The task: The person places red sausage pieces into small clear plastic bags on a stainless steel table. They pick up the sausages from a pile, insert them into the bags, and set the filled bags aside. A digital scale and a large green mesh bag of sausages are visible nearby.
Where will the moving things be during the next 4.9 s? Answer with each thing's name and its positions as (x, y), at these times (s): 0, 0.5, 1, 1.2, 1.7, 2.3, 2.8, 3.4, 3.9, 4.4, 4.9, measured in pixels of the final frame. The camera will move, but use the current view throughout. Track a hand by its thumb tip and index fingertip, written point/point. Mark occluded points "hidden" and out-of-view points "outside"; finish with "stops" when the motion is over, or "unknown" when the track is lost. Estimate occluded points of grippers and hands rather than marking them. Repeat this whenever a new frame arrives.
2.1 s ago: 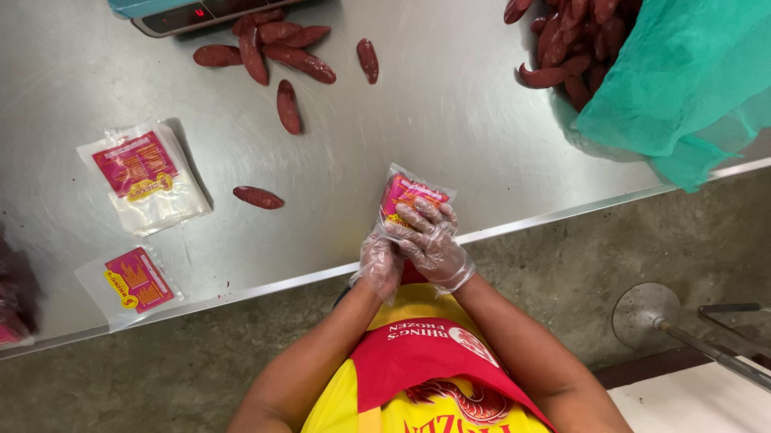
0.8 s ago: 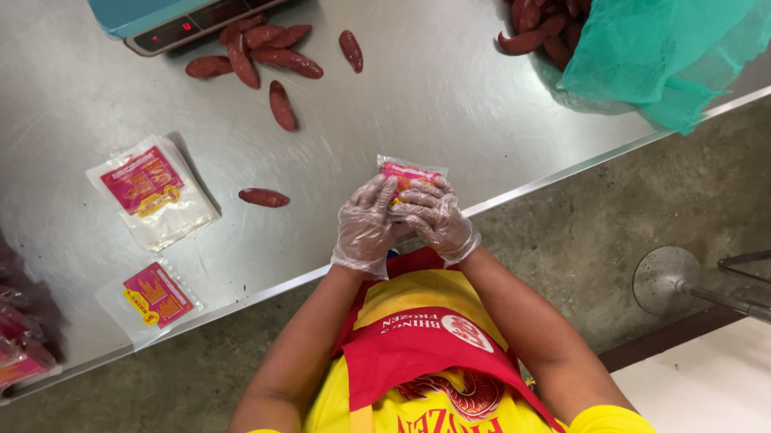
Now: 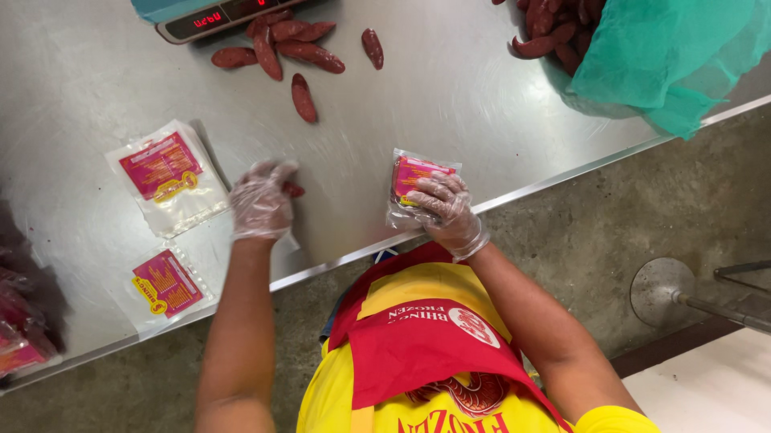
filled clear bag with pink label: (422, 188) (424, 188) (419, 188) (422, 184) (419, 181) (439, 196) (460, 171) (509, 203) (472, 165) (434, 192) (429, 188)
red sausage piece: (284, 186) (391, 245) hidden hidden hidden hidden hidden hidden hidden hidden hidden
left hand: (284, 191)/(294, 171) (394, 258)/(396, 252) (408, 220)/(415, 218) (409, 212)/(412, 212) (396, 205)/(398, 194) (415, 183)/(421, 177) (451, 161)/(454, 165) (514, 189)/(528, 149) (456, 138)/(470, 134) (421, 199)/(423, 196) (401, 172)/(400, 178)
right hand: (416, 214)/(411, 196) (416, 215)/(412, 202) (414, 227)/(406, 209) (411, 225)/(403, 207) (430, 217)/(428, 185) (464, 185)/(457, 156) (482, 152)/(456, 146) (493, 161)/(462, 171) (467, 155)/(465, 147) (448, 198)/(442, 198) (437, 165)/(434, 159)

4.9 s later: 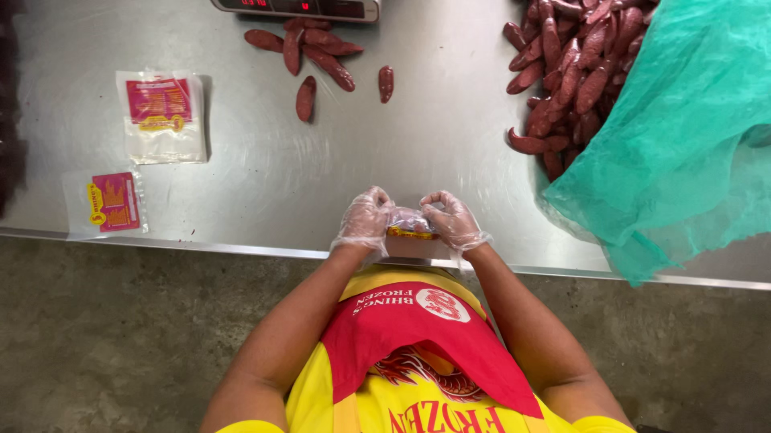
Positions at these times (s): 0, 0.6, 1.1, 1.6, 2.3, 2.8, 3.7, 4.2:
filled clear bag with pink label: (410, 225) (433, 217) (424, 241) (343, 231) outside outside stops
bunch of red sausage pieces: (307, 51) (307, 51) (307, 51) (307, 51) (307, 51) (307, 51) (360, 57) (369, 79)
left hand: (391, 203)/(388, 208) (417, 210)/(418, 203) (425, 257)/(409, 227) (338, 242)/(317, 210) outside (61, 149)/(98, 98) (370, 63)/(352, 55) (375, 76)/(376, 67)
right hand: (424, 210)/(424, 204) (428, 230)/(422, 196) (428, 253)/(422, 238) (374, 220)/(367, 222) (355, 215)/(356, 222) (343, 212)/(344, 220) (419, 99)/(435, 79) (380, 64)/(389, 58)

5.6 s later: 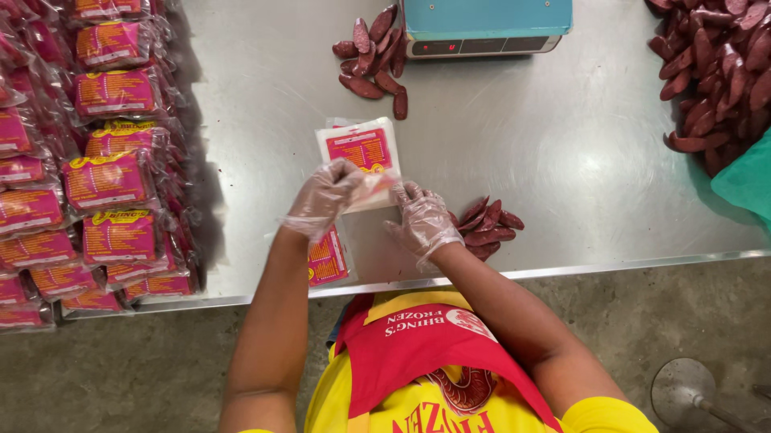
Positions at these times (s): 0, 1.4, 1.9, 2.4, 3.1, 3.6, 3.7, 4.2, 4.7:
clear bag with pink label: (367, 183) (542, 246) (565, 166) (544, 192) (578, 222) (575, 217) (572, 217) (571, 217) (563, 212)
red sausage piece: hidden hidden hidden hidden hidden hidden hidden (504, 235) (535, 240)
left hand: (361, 178)/(359, 184) (562, 226)/(573, 211) (554, 213)/(565, 196) (534, 227)/(528, 209) (514, 256)/(518, 216) (500, 248)/(506, 215) (496, 248)/(502, 223) (503, 249)/(508, 225) (538, 252)/(528, 246)
right hand: (390, 227)/(399, 189) (532, 239)/(551, 235) (587, 193)/(586, 197) (570, 191)/(562, 184) (578, 243)/(577, 228) (575, 238)/(572, 227) (573, 237)/(571, 226) (560, 239)/(565, 225) (557, 232)/(560, 212)

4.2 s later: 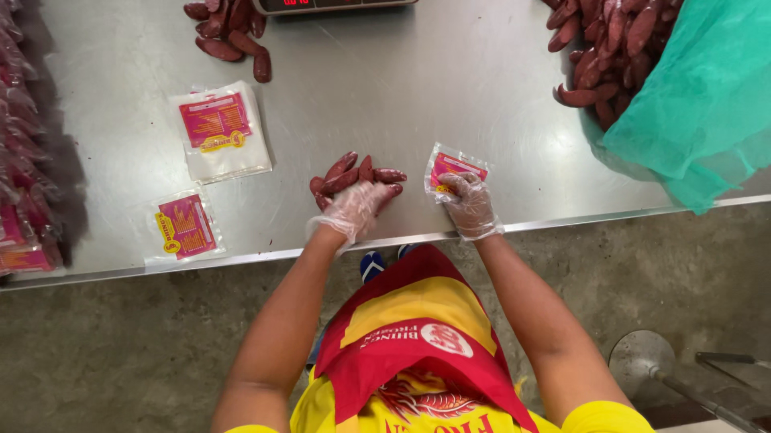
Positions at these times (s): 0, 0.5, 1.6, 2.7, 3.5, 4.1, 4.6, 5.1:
red sausage piece: (378, 195) (423, 200) hidden hidden hidden hidden hidden hidden
red sausage piece: (390, 192) (390, 192) (390, 192) (445, 196) hidden hidden hidden hidden
red sausage piece: hidden (326, 201) (326, 201) (326, 201) (332, 210) (392, 206) (436, 203) hidden
left hand: (377, 210)/(383, 185) (426, 212)/(418, 208) (365, 189)/(359, 171) (429, 205)/(432, 207) (332, 195)/(305, 196) (373, 215)/(359, 211) (435, 211)/(427, 208) (455, 190)/(457, 191)
right hand: (443, 196)/(444, 181) (436, 189)/(435, 167) (435, 186)/(435, 156) (443, 196)/(435, 172) (459, 188)/(449, 164) (452, 187)/(454, 161) (460, 206)/(455, 172) (458, 208)/(447, 183)

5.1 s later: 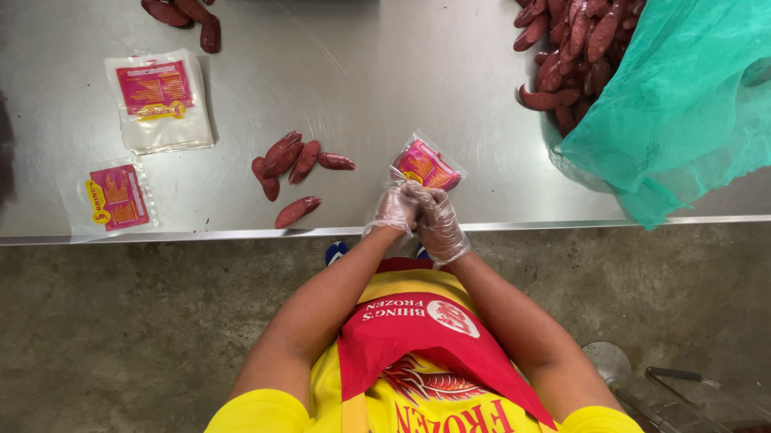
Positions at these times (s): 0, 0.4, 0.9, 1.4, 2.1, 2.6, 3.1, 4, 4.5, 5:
clear bag with pink label: (424, 168) (426, 174) (423, 183) (415, 182) (421, 169) (413, 199) (425, 183) (432, 183) stops
red sausage piece: (296, 212) (296, 212) (330, 210) (401, 216) hidden hidden hidden hidden hidden hidden
red sausage piece: (336, 161) (336, 161) (336, 161) (336, 161) (336, 161) (336, 161) (350, 182) hidden hidden hidden
red sausage piece: (283, 148) (283, 148) (283, 148) (283, 148) (283, 148) (283, 148) (283, 148) (283, 148) (298, 152) (330, 193)
left hand: (422, 196)/(424, 198) (418, 209)/(418, 206) (335, 218)/(320, 210) (399, 225)/(395, 217) (404, 199)/(401, 194) (365, 194)/(364, 186) (341, 193)/(340, 181) (415, 204)/(418, 201) (304, 174)/(297, 160) (321, 204)/(319, 200)
right hand: (421, 215)/(409, 189) (425, 214)/(415, 193) (445, 187)/(438, 187) (439, 179)/(429, 181) (386, 190)/(369, 172) (430, 141)/(413, 135) (416, 218)/(425, 190) (419, 216)/(418, 202) (413, 214)/(421, 195) (416, 210)/(416, 191)

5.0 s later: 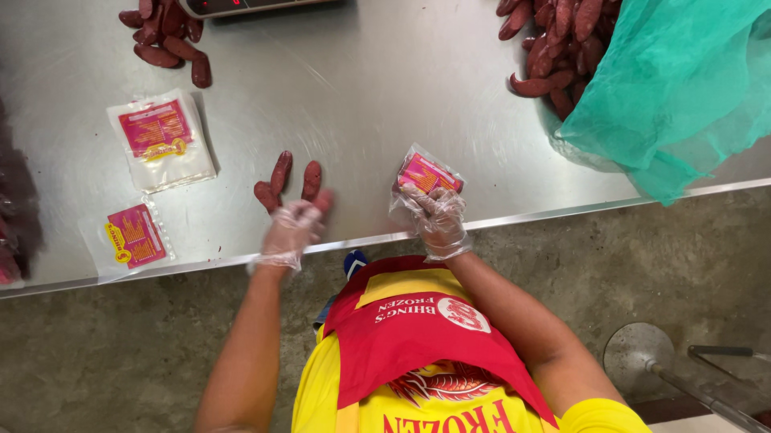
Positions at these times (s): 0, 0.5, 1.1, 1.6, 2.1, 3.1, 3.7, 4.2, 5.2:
clear bag with pink label: (425, 182) (425, 181) (425, 187) (426, 187) (430, 185) (426, 188) (429, 188) (431, 187) (431, 198)
red sausage piece: (267, 198) (267, 198) (262, 197) (316, 234) (407, 226) hidden hidden hidden hidden
red sausage piece: (311, 180) (311, 180) (311, 180) (311, 180) (311, 180) (311, 180) (352, 220) (418, 219) hidden
left hand: (318, 214)/(317, 211) (398, 216)/(401, 201) (289, 194)/(267, 189) (308, 232)/(315, 230) (403, 239)/(409, 222) (418, 212)/(421, 217) (352, 236)/(342, 224) (407, 229)/(416, 218) (285, 183)/(282, 171)
right hand: (412, 207)/(408, 189) (406, 214)/(404, 195) (421, 211)/(410, 192) (440, 224)/(438, 185) (435, 220)/(434, 197) (428, 221)/(421, 206) (422, 222)/(426, 199) (429, 221)/(426, 200) (433, 234)/(444, 206)

